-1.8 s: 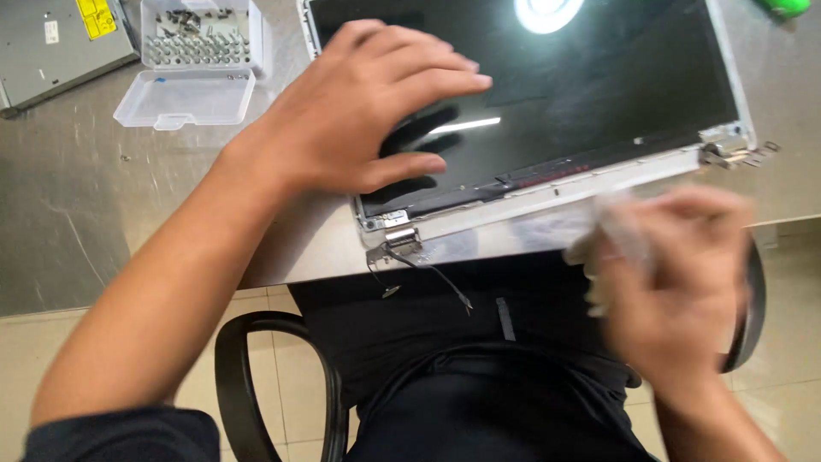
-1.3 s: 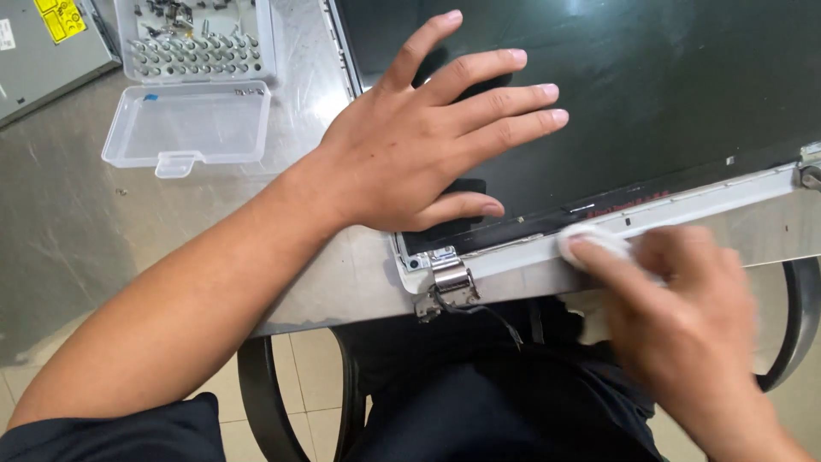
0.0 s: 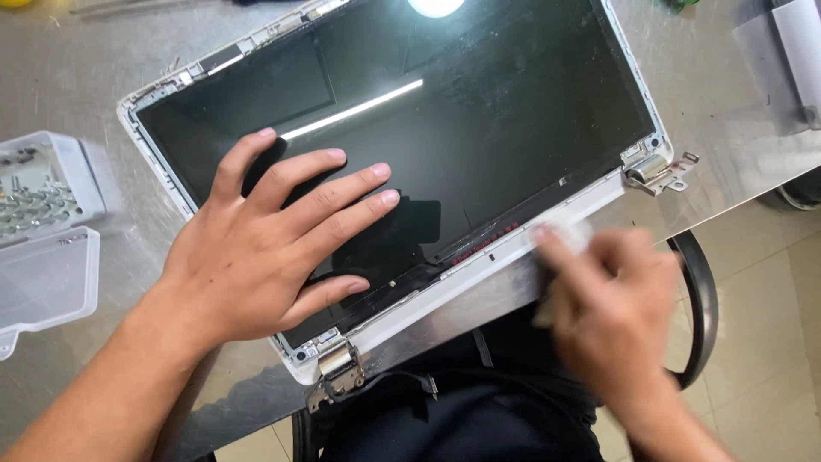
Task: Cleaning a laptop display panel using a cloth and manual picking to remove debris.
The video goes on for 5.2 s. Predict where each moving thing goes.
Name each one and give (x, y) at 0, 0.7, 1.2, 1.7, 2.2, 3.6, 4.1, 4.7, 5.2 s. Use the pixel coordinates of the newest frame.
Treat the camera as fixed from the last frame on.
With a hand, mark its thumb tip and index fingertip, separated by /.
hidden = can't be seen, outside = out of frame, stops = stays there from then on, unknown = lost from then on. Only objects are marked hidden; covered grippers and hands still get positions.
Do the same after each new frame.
stained white cloth: (562, 254) (600, 225) (614, 239) (541, 256) (384, 201) (447, 158) (466, 179) stops
left hand: (369, 278)/(392, 192) (368, 259)/(371, 170) (370, 263)/(369, 172) (298, 178)/(245, 86) (283, 175)/(244, 78) (284, 181)/(253, 89) (289, 181)/(259, 91) stops
right hand: (578, 254)/(552, 221) (604, 246)/(586, 200) (651, 234)/(617, 188) (611, 236)/(634, 190) (363, 254)/(368, 228) (432, 251)/(449, 214) (393, 287)/(396, 283) (392, 280)/(395, 285) (396, 285)/(402, 279)

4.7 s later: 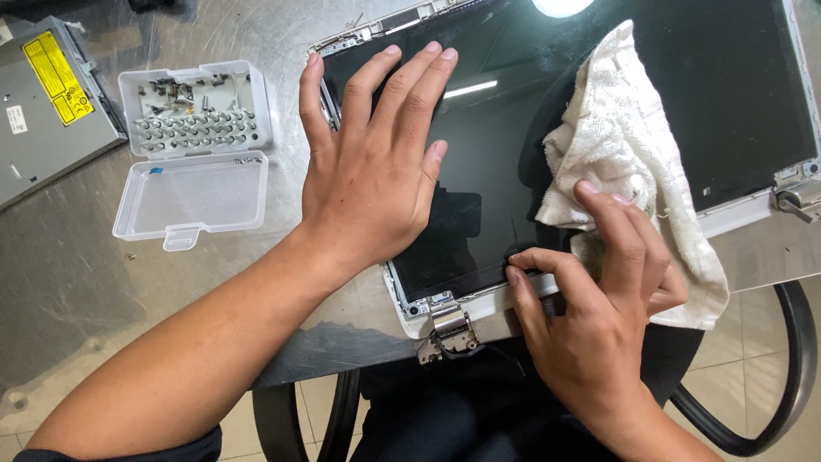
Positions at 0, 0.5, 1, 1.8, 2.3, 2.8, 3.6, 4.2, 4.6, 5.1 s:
stained white cloth: (623, 167) (625, 165) (628, 169) (627, 167) (622, 170) (626, 173) (634, 195) (651, 56) (750, 34) (606, 84)
left hand: (441, 146)/(448, 56) (439, 147)/(446, 56) (438, 146)/(448, 58) (437, 146)/(447, 57) (442, 148)/(452, 59) (442, 145)/(454, 55) (440, 143)/(435, 45) (440, 149)/(437, 48) (443, 147)/(428, 36) (446, 147)/(430, 41)
right hand: (517, 258)/(521, 263) (518, 264)/(526, 259) (517, 266)/(522, 261) (514, 266)/(518, 267) (621, 260)/(642, 262) (508, 257)/(514, 254) outside (546, 116)/(543, 20) (694, 3)/outside (558, 120)/(550, 34)

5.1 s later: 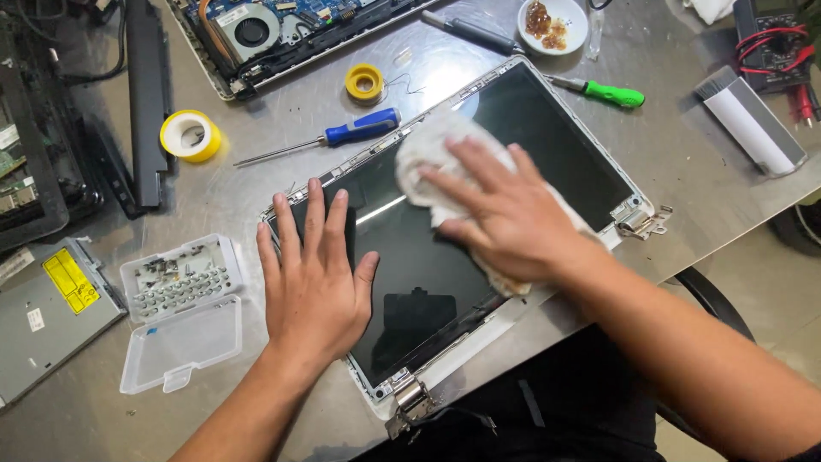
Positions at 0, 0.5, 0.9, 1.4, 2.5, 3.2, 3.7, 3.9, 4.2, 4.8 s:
stained white cloth: (468, 186) (478, 183) (529, 156) (499, 173) (517, 155) (451, 205) (508, 159) (447, 234) (528, 161) (554, 139)
left hand: (373, 254)/(341, 190) (380, 252)/(330, 186) (399, 276)/(345, 193) (398, 282)/(337, 193) (401, 274)/(326, 193) (380, 278)/(306, 191) (397, 277)/(328, 190) (394, 273)/(332, 189) (398, 265)/(344, 188) (398, 266)/(353, 191)
right hand: (437, 220)/(420, 166) (418, 219)/(426, 151) (479, 173)/(496, 129) (465, 204)/(450, 158) (460, 155)/(480, 135) (394, 226)/(398, 199) (437, 184)/(451, 126) (390, 280)/(363, 229) (455, 178)/(470, 125) (496, 154)/(522, 91)

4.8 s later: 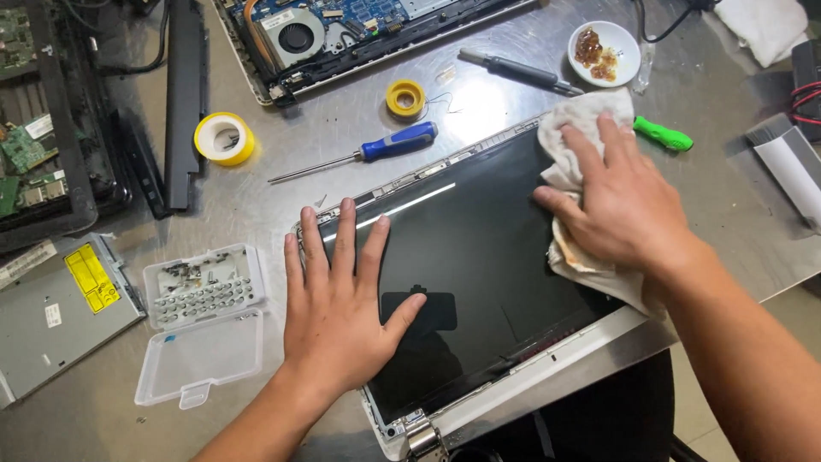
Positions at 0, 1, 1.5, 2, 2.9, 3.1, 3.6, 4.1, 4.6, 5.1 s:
stained white cloth: (593, 180) (533, 209) (442, 239) (444, 249) (443, 253) (487, 287) (549, 246) (583, 215) (621, 185) (587, 323)
left hand: (421, 297)/(383, 217) (427, 299)/(371, 211) (371, 313)/(268, 207) (311, 301)/(235, 212) (317, 294)/(260, 209) (372, 296)/(329, 209) (433, 314)/(370, 215) (437, 321)/(373, 217) (433, 315)/(376, 218) (427, 307)/(375, 212)
right hand: (532, 191)/(564, 127) (477, 213)/(478, 175) (380, 288)/(359, 255) (379, 285)/(361, 262) (377, 313)/(340, 279) (438, 348)/(400, 323) (494, 288)/(467, 259) (512, 248)/(492, 218) (541, 216)/(528, 180) (594, 406)/(565, 415)

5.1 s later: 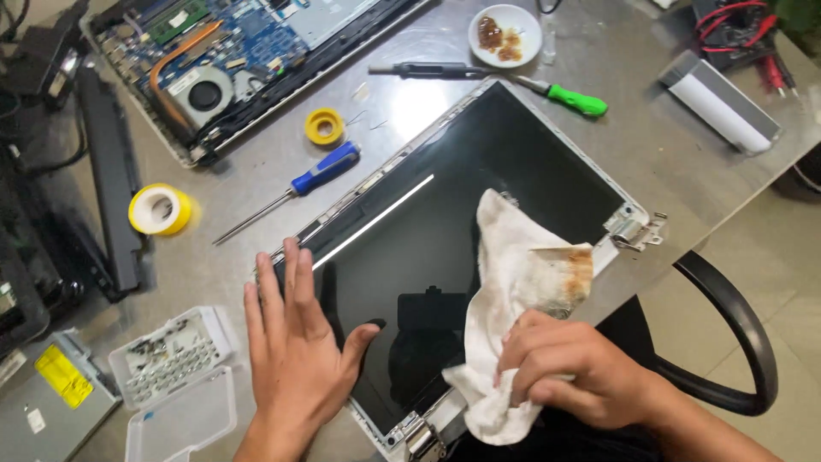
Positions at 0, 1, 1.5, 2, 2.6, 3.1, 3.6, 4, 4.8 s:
stained white cloth: (520, 308) (647, 216) (647, 228) (657, 218) (649, 231) (695, 202) (665, 222) (661, 227) (645, 307)
left hand: (374, 327)/(301, 251) (370, 312)/(304, 252) (377, 314)/(313, 249) (382, 324)/(321, 249) (383, 317)/(323, 251) (394, 321)/(325, 252) (642, 304)/(591, 237) (622, 272)/(570, 216) (604, 298)/(590, 231)
right hand: (532, 389)/(519, 400) (667, 233)/(634, 229) (672, 240)/(640, 250) (716, 230)/(665, 218) (685, 229)/(655, 229) (697, 190)/(663, 216) (695, 212)/(659, 231) (669, 227)/(654, 243) (663, 318)/(606, 264)

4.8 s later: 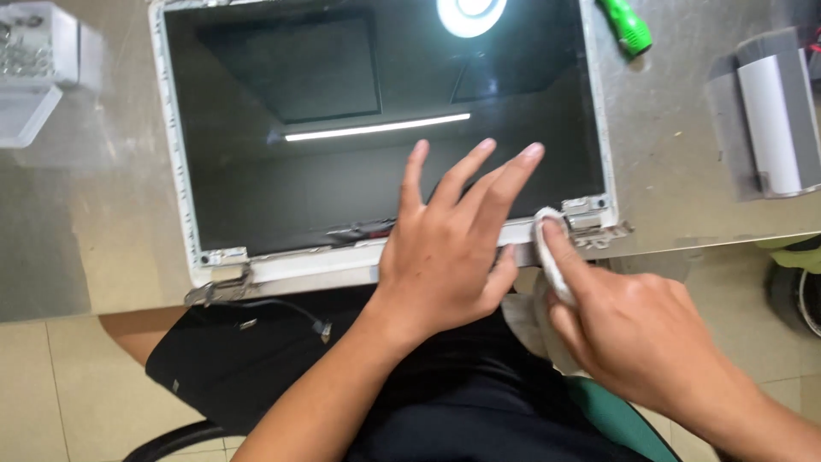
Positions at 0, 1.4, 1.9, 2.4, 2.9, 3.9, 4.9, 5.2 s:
stained white cloth: (549, 289) (529, 295) (462, 296) (285, 304) (379, 300) (789, 231) (579, 140) (586, 60)
left hand: (511, 251)/(532, 156) (298, 357)/(298, 346) (197, 283)/(168, 223) (197, 290)/(193, 239) (197, 282)/(193, 237) (204, 293)/(198, 230) (501, 298)/(531, 232) (500, 298)/(531, 235)
right hand: (559, 308)/(541, 227) (516, 304)/(556, 238) (449, 317)/(457, 249) (304, 343)/(269, 267) (388, 341)/(371, 256) outside (569, 152)/(594, 146) (575, 69)/(599, 73)

